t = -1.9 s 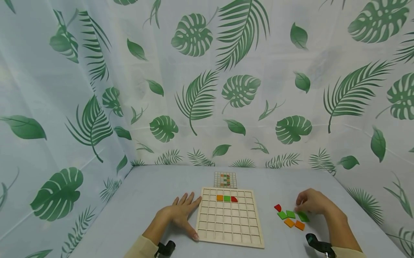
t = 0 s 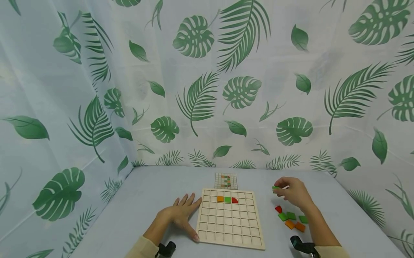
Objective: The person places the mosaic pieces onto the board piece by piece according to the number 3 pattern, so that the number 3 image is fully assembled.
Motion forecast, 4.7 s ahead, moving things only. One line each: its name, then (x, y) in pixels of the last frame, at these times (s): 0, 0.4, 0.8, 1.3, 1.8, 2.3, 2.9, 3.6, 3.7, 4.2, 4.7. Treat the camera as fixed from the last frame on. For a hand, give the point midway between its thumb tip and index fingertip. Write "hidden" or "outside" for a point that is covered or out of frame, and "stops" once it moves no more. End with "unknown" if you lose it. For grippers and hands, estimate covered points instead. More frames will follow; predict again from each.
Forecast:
green square tile: (276, 188) (266, 186) (254, 185) (245, 188) (239, 192) (237, 198) (235, 204) stops
right hand: (280, 188) (271, 186) (260, 184) (251, 187) (245, 191) (243, 196) (241, 202) (241, 205) (241, 205) (241, 206) (249, 198)

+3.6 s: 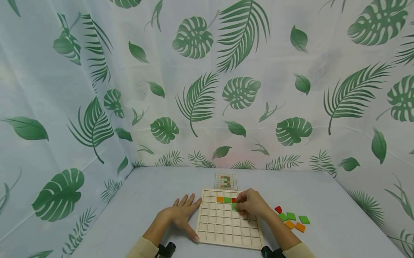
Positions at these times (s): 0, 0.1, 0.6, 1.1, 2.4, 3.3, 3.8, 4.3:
orange square tile: (290, 225) (290, 225) (290, 225) hidden (288, 223) (280, 215) (245, 197) (236, 209)
right hand: (241, 206) (241, 206) (241, 206) (249, 198) (293, 221) (285, 213) (251, 195) (242, 206)

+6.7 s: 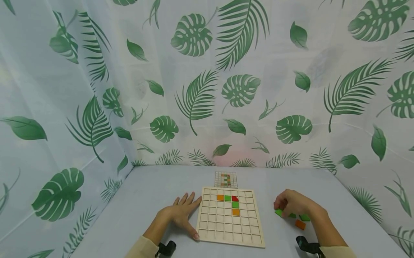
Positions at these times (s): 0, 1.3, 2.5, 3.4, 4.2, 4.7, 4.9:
green square tile: (279, 212) (274, 210) (240, 190) (229, 202) (228, 210) stops
right hand: (285, 212) (278, 211) (247, 188) (236, 200) (233, 207) (233, 210) (233, 211)

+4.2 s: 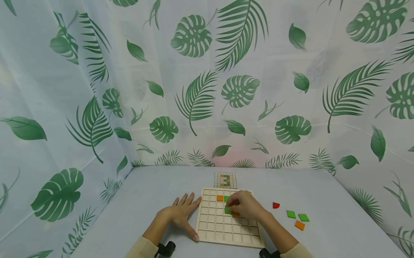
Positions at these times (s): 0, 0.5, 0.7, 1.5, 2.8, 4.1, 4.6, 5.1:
green square tile: (291, 214) (291, 214) (291, 214) hidden (286, 211) (237, 219) stops
right hand: (233, 208) (233, 210) (233, 211) (256, 197) (290, 209) (243, 219) (243, 216) (278, 202)

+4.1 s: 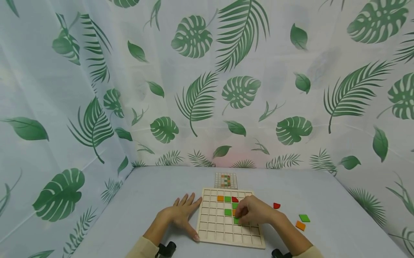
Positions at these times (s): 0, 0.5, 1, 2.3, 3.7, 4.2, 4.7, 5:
red quarter-circle tile: (277, 206) (277, 206) hidden (273, 206) (234, 227) (236, 228) stops
right hand: (243, 219) (244, 216) (279, 203) (278, 207) (241, 222) (242, 224) stops

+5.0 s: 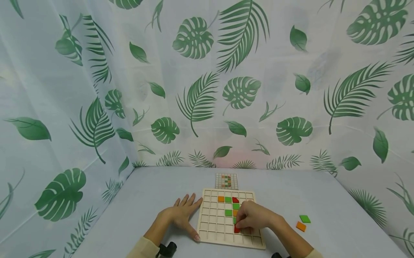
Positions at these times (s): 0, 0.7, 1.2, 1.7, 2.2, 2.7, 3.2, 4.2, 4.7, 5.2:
green square tile: (305, 219) (305, 219) (305, 219) (305, 219) (302, 216) (234, 210) (230, 228) stops
orange square tile: (301, 226) (301, 226) (301, 226) (301, 226) (301, 226) (301, 226) (301, 226) (296, 226) (294, 226) (237, 215)
right hand: (243, 226) (241, 224) (262, 207) (304, 213) (306, 213) (243, 209) (236, 226) (300, 224) (301, 226) (241, 212)

